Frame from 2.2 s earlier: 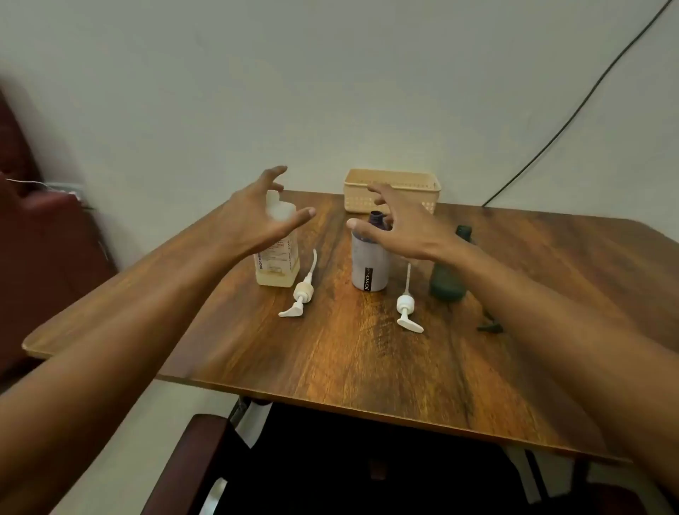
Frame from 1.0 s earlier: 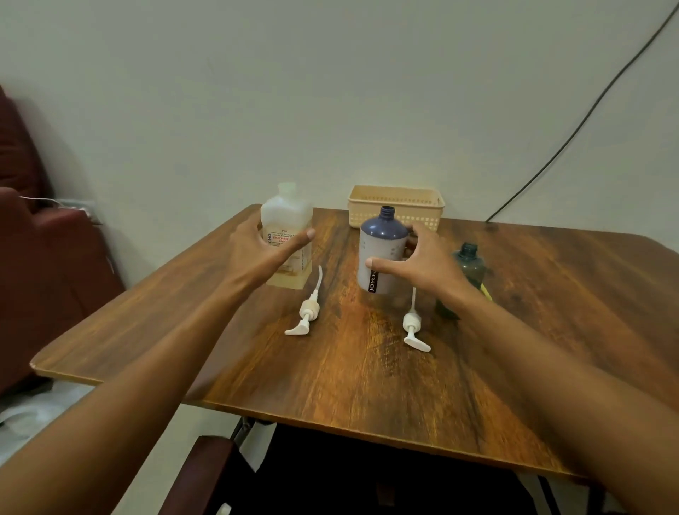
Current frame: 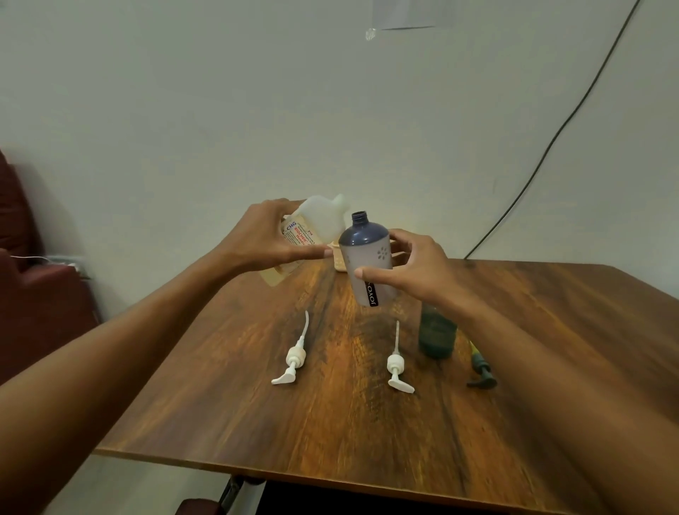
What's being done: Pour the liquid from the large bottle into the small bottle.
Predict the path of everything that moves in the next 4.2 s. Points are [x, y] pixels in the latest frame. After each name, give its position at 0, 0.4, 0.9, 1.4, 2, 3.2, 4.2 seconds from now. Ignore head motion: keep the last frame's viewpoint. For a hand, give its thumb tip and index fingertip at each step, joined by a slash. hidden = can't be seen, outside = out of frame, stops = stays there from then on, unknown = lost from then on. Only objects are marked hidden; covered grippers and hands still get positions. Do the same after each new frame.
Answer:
small blue and grey bottle: [367, 261] [367, 262] [366, 266] [367, 270] [365, 273] [365, 277] [362, 281]
left hand: [332, 246]/[322, 216] [327, 251]/[321, 214] [321, 255]/[319, 202] [317, 250]/[321, 194] [316, 253]/[320, 193] [313, 255]/[320, 194] [309, 258]/[319, 196]
right hand: [358, 267]/[376, 231] [359, 267]/[377, 231] [358, 272]/[375, 233] [358, 276]/[374, 236] [357, 278]/[374, 240] [356, 283]/[371, 243] [354, 288]/[368, 249]

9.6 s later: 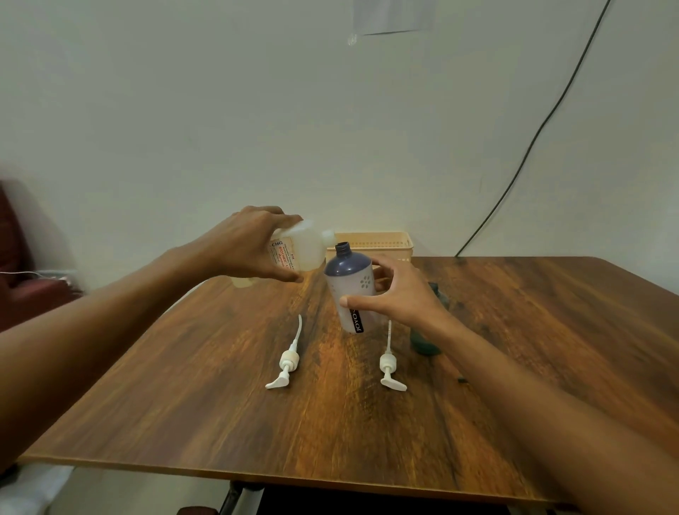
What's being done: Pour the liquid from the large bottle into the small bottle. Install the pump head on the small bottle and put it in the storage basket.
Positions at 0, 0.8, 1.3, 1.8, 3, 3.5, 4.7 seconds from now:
large translucent white bottle: [284, 251] [272, 271] [253, 300] [244, 311] stops
small blue and grey bottle: [351, 289] [349, 283] [351, 286] [353, 286] [345, 283] [335, 282] [336, 281]
white pump head: [388, 362] [388, 362] [388, 362] [388, 362] [388, 362] [388, 362] [401, 149]
left hand: [305, 275]/[306, 218] [297, 265]/[275, 244] [277, 295]/[257, 275] [267, 308]/[244, 284] [360, 309]/[336, 244] [357, 303]/[327, 242] [356, 304]/[327, 247]
right hand: [342, 295]/[359, 253] [339, 288]/[358, 250] [339, 292]/[360, 252] [341, 294]/[362, 260] [332, 292]/[353, 252] [365, 301]/[368, 267] [394, 159]/[401, 137]

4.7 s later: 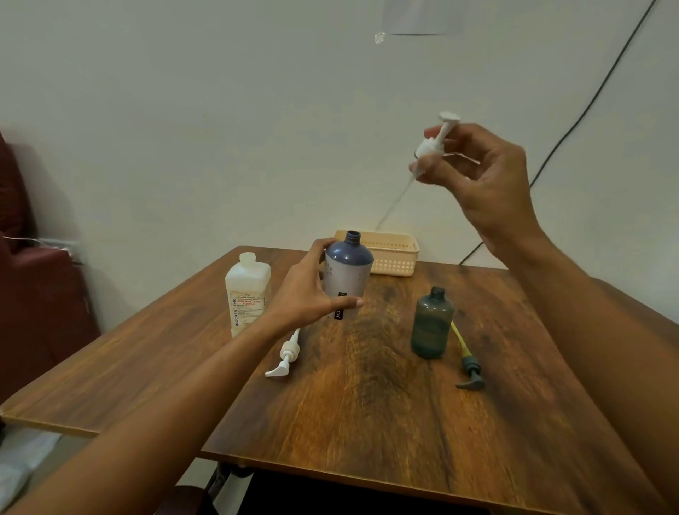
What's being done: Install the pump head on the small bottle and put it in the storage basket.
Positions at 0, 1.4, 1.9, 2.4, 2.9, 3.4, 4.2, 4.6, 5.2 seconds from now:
small blue and grey bottle: [346, 276] [355, 277] [358, 280] [363, 281] [367, 279] [371, 279] [378, 277] [377, 277] [371, 275]
white pump head: [429, 150] [365, 228] [368, 232] [374, 231] [376, 232] [380, 231] [388, 225] [386, 224] [381, 223]
left hand: [364, 300]/[339, 241] [371, 301]/[348, 240] [377, 303]/[354, 240] [380, 304]/[358, 241] [385, 303]/[362, 240] [387, 301]/[363, 240] [393, 299]/[368, 235] stops
right hand: [421, 159]/[428, 137] [363, 235]/[360, 218] [359, 241]/[366, 233] [368, 232]/[363, 228] [373, 229]/[363, 225] [378, 228]/[365, 225] [374, 228]/[383, 233] [376, 227]/[375, 227] [374, 227]/[379, 226]

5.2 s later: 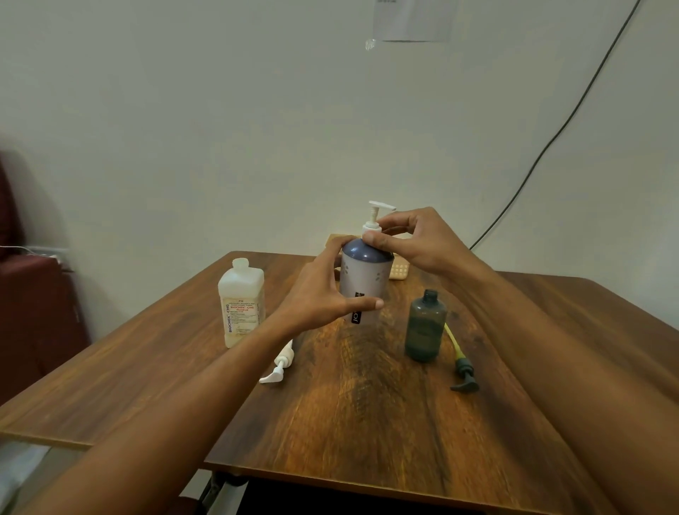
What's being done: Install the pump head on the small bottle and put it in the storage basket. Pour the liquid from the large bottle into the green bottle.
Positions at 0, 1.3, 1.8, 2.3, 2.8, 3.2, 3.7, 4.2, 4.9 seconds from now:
small blue and grey bottle: [364, 279] [365, 203] [352, 223] [343, 241] stops
white pump head: [372, 227] [370, 170] [354, 198] [345, 221] stops
left hand: [383, 300]/[358, 238] [372, 208]/[352, 188] [341, 212]/[340, 215] [335, 229]/[330, 231] [343, 229]/[334, 230] [349, 219]/[340, 219] [382, 231]/[375, 210] [369, 248]/[363, 221] [386, 261]/[378, 233]
right hand: [366, 231]/[371, 230] [365, 189]/[376, 183] [351, 213]/[358, 208] [342, 232]/[348, 229] [343, 230]/[354, 224] [367, 215]/[377, 209] [407, 214]/[411, 202] [432, 240]/[429, 224] [435, 248]/[430, 231]

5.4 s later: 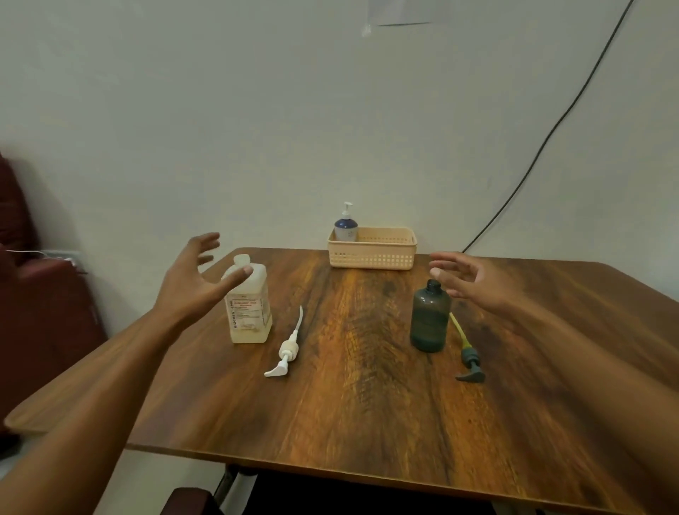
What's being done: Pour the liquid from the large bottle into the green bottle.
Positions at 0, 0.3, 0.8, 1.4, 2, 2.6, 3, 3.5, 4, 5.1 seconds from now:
large translucent white bottle: [247, 301] [247, 301] [249, 285] [321, 241] [332, 242] [330, 241] [326, 244] stops
dark green bottle: [430, 317] [430, 317] [426, 314] [395, 255] [387, 267] [387, 272] [384, 276] [383, 281] [382, 284] [381, 290]
left hand: [251, 268]/[219, 234] [260, 301]/[234, 269] [269, 289]/[251, 261] [339, 247]/[321, 219] [343, 262]/[337, 206] [337, 261]/[340, 202] [333, 262]/[338, 205] [328, 263]/[336, 203] [330, 262]/[340, 204] [330, 264]/[344, 205]
right hand: [433, 271]/[427, 254] [425, 312]/[425, 279] [421, 319]/[428, 287] [390, 259]/[398, 230] [382, 269]/[390, 236] [382, 274]/[389, 237] [379, 278]/[386, 240] [375, 284]/[386, 252] [378, 287]/[387, 249] [376, 292]/[385, 256]

